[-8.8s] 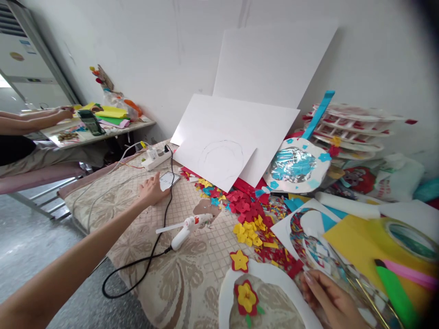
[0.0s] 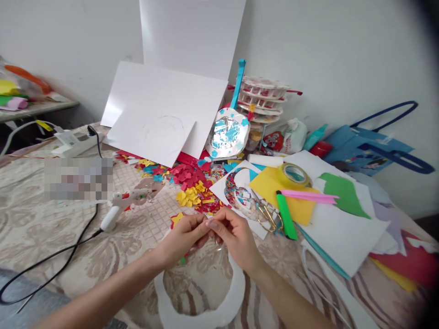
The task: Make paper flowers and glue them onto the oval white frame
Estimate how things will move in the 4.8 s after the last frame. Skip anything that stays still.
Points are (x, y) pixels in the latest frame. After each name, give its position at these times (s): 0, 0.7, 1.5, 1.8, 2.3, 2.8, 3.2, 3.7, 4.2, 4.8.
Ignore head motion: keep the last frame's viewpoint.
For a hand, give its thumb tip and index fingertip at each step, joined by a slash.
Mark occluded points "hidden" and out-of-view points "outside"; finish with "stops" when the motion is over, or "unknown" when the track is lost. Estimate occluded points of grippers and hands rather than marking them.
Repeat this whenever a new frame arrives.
left hand: (215, 221)/(207, 238) (220, 233)/(214, 251) (190, 198)/(189, 209) (198, 192)/(195, 201) (196, 203)/(193, 206) (197, 202)/(194, 206) (211, 188)/(209, 193) (198, 186)/(198, 189) stops
right hand: (210, 221)/(212, 229) (212, 231)/(211, 235) (243, 203)/(242, 216) (246, 204)/(244, 216) (236, 216)/(233, 218) (259, 206)/(256, 208) (231, 204)/(228, 205) (213, 199)/(211, 199) (209, 200)/(205, 200) (212, 196)/(208, 198)

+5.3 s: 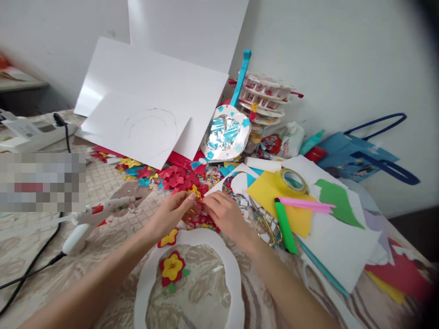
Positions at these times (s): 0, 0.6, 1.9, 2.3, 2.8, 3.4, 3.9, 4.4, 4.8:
gold-handled scissors: (265, 226) (265, 226) (275, 227) (265, 219) (266, 221) (252, 243) (258, 224) stops
left hand: (197, 196)/(197, 204) (203, 210)/(202, 205) (209, 213)/(204, 218) (209, 217)/(204, 210) (205, 214)/(207, 211) (209, 217)/(209, 208) (204, 213)/(205, 204) (200, 212)/(203, 205) (197, 214)/(201, 208)
right hand: (207, 204)/(200, 207) (217, 205)/(214, 212) (279, 239)/(277, 227) (256, 227)/(261, 226) (264, 218)/(253, 225) (247, 246)/(249, 257) (256, 230)/(265, 237) (258, 229)/(265, 231) (259, 231)/(264, 231)

